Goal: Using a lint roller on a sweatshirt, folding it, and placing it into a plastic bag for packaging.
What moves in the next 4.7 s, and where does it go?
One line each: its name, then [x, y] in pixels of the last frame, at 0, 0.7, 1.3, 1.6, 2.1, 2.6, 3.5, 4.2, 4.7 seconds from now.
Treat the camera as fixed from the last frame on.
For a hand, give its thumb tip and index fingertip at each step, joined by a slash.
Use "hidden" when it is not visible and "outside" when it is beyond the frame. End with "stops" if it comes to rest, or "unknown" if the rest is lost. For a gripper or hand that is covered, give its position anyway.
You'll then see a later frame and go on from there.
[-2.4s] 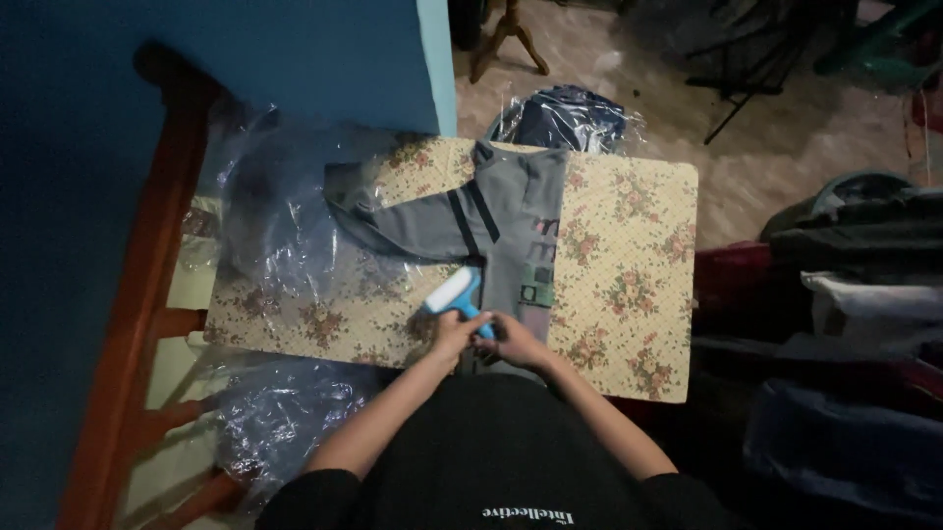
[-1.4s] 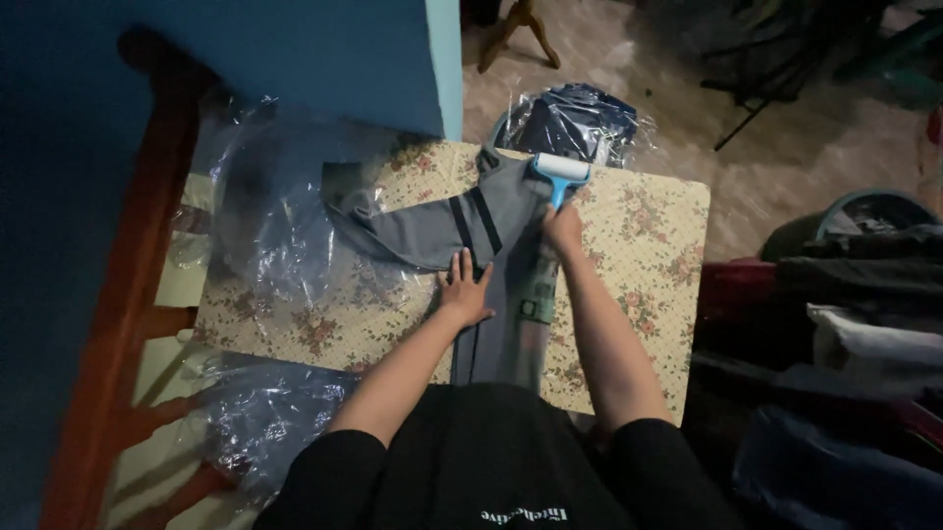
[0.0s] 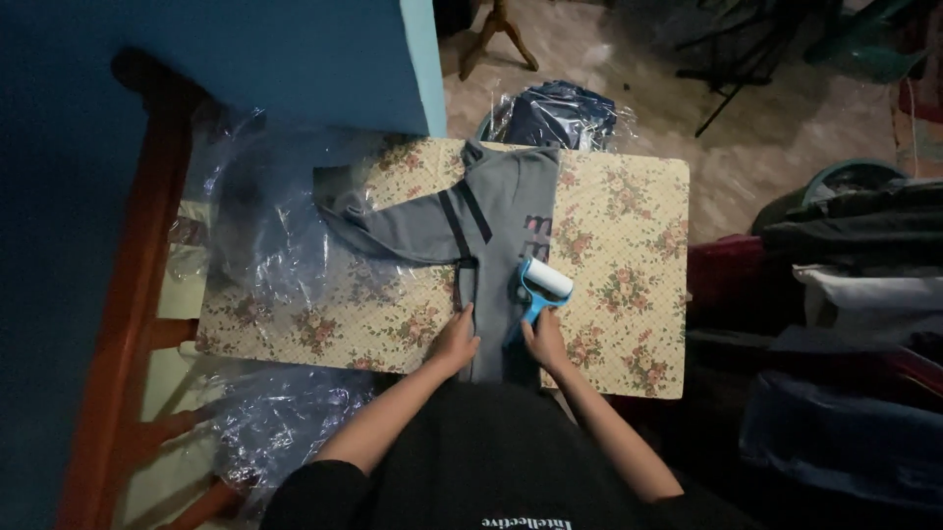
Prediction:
gray sweatshirt with black stripes: [498, 253] [498, 242] [499, 241] [499, 244] [492, 226] [496, 225] [487, 226] stops
blue lint roller: [542, 290] [552, 268] [601, 284] [604, 290] [604, 290] [607, 290] [512, 220] [501, 323] [511, 274]
left hand: [476, 338]/[470, 304] [479, 314]/[459, 273] [481, 300]/[457, 289] [482, 266]/[454, 261] [475, 226]/[458, 204] [485, 313]/[456, 281] [493, 365]/[486, 351] [486, 388]/[490, 373] [480, 365]/[479, 325]
right hand: [522, 321]/[535, 310] [542, 293]/[542, 296] [580, 309]/[615, 289] [519, 281]/[547, 253] [517, 244]/[539, 221] [582, 311]/[613, 291] [501, 254]/[515, 240] [504, 369]/[512, 355] [501, 315]/[521, 292]

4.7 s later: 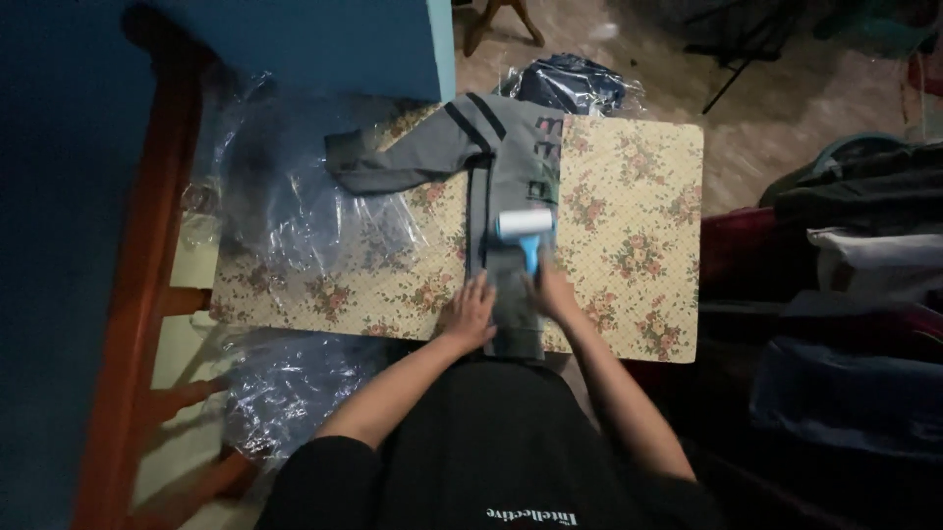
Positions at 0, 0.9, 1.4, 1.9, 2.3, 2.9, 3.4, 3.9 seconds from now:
gray sweatshirt with black stripes: [501, 191] [498, 195] [500, 196] [505, 220] [508, 223] [502, 224] [504, 230] [502, 217]
blue lint roller: [526, 234] [612, 221] stops
left hand: [494, 328]/[493, 288] [481, 305]/[476, 266] [478, 309]/[472, 286] [472, 352]/[474, 340] [477, 351]/[459, 352] [417, 183]/[400, 173] [400, 185]/[393, 186] [396, 190]/[397, 189]
right hand: [516, 276]/[535, 254] [594, 252]/[610, 247] [535, 298]/[543, 294] [547, 343]/[545, 350] [546, 345]/[547, 350] [490, 178]/[486, 157] [464, 158]/[469, 156] [513, 150]/[523, 151]

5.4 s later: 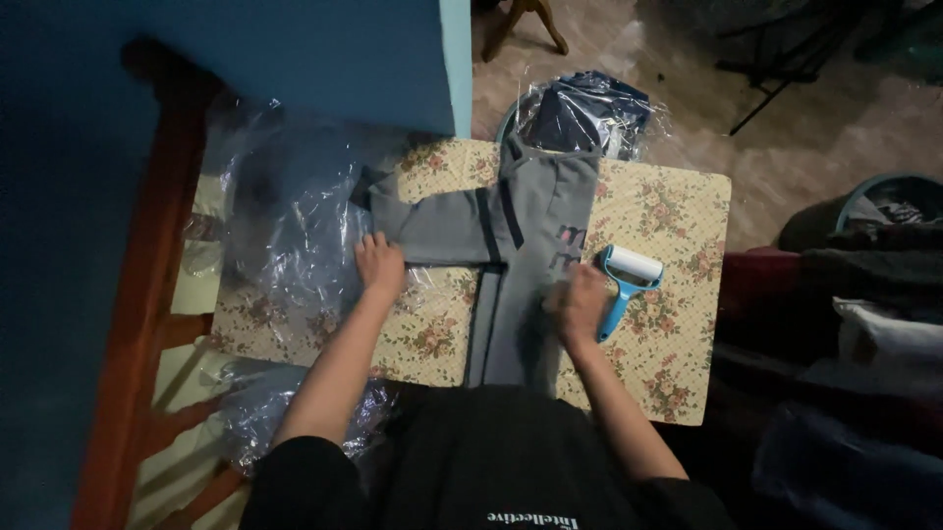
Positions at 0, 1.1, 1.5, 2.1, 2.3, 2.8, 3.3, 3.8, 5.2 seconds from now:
gray sweatshirt with black stripes: [516, 258] [516, 258] [516, 258] [516, 258] [516, 258] [506, 268] [498, 268] [519, 267] [519, 267]
blue lint roller: [628, 280] [510, 194] [466, 243] [445, 180] [444, 178] [449, 179] [557, 190] [452, 245] [486, 228]
left hand: [392, 256]/[392, 252] [477, 300]/[478, 275] [453, 301]/[451, 265] [435, 266]/[423, 264] [418, 264]/[402, 268] [408, 258]/[400, 257] [439, 254]/[409, 246] [478, 304]/[474, 282] [485, 301]/[475, 267]
right hand: [560, 277]/[572, 266] [500, 216]/[514, 210] [462, 272]/[475, 263] [448, 207]/[458, 195] [448, 208]/[458, 193] [455, 207]/[467, 199] [546, 215]/[558, 211] [453, 271]/[460, 268] [471, 253]/[487, 251]

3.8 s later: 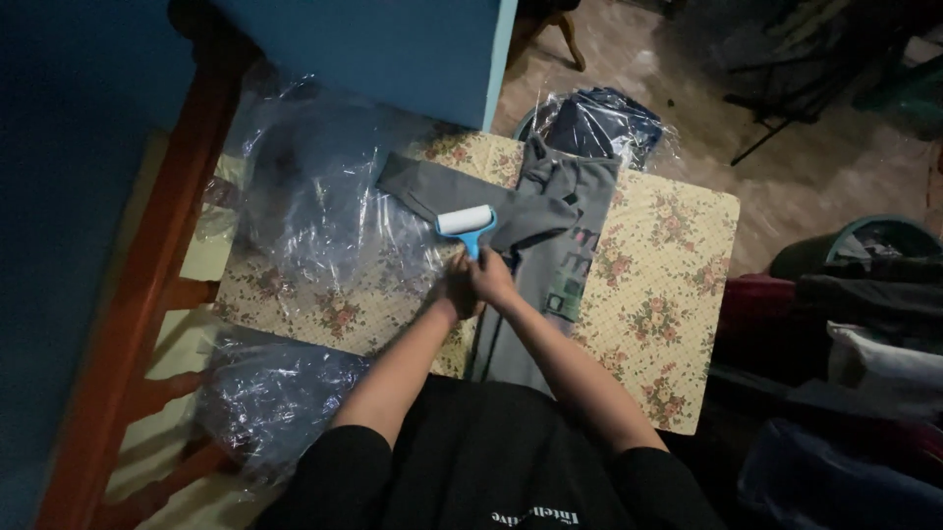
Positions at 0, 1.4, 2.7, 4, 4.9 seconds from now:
gray sweatshirt with black stripes: [530, 253] [530, 253] [541, 257] [560, 290] [549, 279]
blue lint roller: [469, 231] [505, 217] [672, 269] [677, 283] [677, 283]
left hand: [489, 292]/[486, 270] [496, 289]/[488, 256] [474, 218]/[460, 226] [530, 394]/[538, 371] [508, 339]/[493, 315]
right hand: [467, 257]/[472, 256] [487, 240]/[501, 240] [654, 293]/[660, 299] [578, 349]/[586, 326] [545, 358]/[555, 352]

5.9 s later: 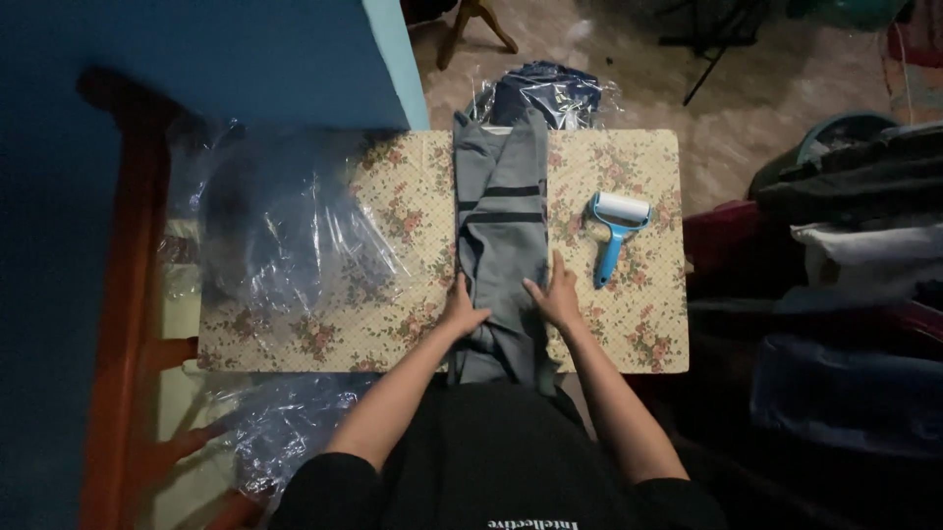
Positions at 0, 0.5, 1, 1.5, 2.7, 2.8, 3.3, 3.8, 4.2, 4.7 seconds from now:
gray sweatshirt with black stripes: [501, 250] [495, 242] [490, 233] [494, 240] [488, 245] stops
blue lint roller: [619, 224] [619, 224] [619, 224] [619, 224] [505, 285] [511, 249] [486, 280] [499, 201] [585, 240] [588, 245]
left hand: [487, 311]/[458, 276] [485, 243]/[469, 209] [468, 263]/[450, 253] [470, 298]/[454, 287] [486, 387]/[495, 356] [494, 390]/[495, 356] [469, 362]/[469, 347] [477, 357]/[486, 335] [476, 343]/[488, 316] [479, 371]/[482, 336]
right hand: [526, 280]/[558, 250] [514, 224]/[529, 188] [499, 270]/[521, 248] [493, 335]/[485, 323] [503, 323]/[514, 320] [507, 283]/[515, 280] [484, 321]/[499, 313] [498, 237]/[511, 230] [573, 281]/[594, 273] [518, 347]/[508, 339]

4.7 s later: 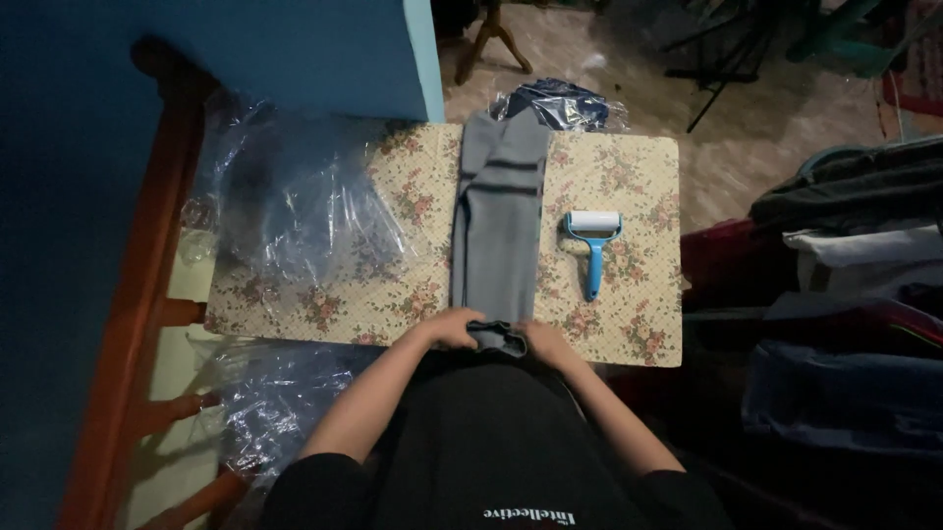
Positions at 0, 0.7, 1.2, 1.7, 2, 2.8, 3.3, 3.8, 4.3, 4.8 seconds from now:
gray sweatshirt with black stripes: [498, 233] [492, 244] [492, 244] [492, 244] [492, 244] [487, 237] [485, 239] [490, 199] [499, 203] [498, 207]
blue lint roller: [594, 238] [575, 230] [492, 237] [527, 167] [566, 216] [579, 230] stops
left hand: [482, 350]/[487, 319] [501, 364]/[491, 321] [494, 365]/[485, 334] [493, 369]/[494, 327] [489, 355]/[494, 320] [488, 313]/[493, 301] [465, 302]/[465, 288] [452, 175]/[452, 179] [472, 210]/[461, 206] [467, 180]/[453, 186]
right hand: [521, 333]/[511, 326] [573, 265]/[579, 255] [487, 266]/[499, 257] [523, 188]/[533, 182] [556, 244]/[566, 238] [497, 344]/[496, 314] [498, 309]/[501, 281] [513, 147]/[531, 128] [522, 188]/[535, 182] [528, 169]/[532, 178]

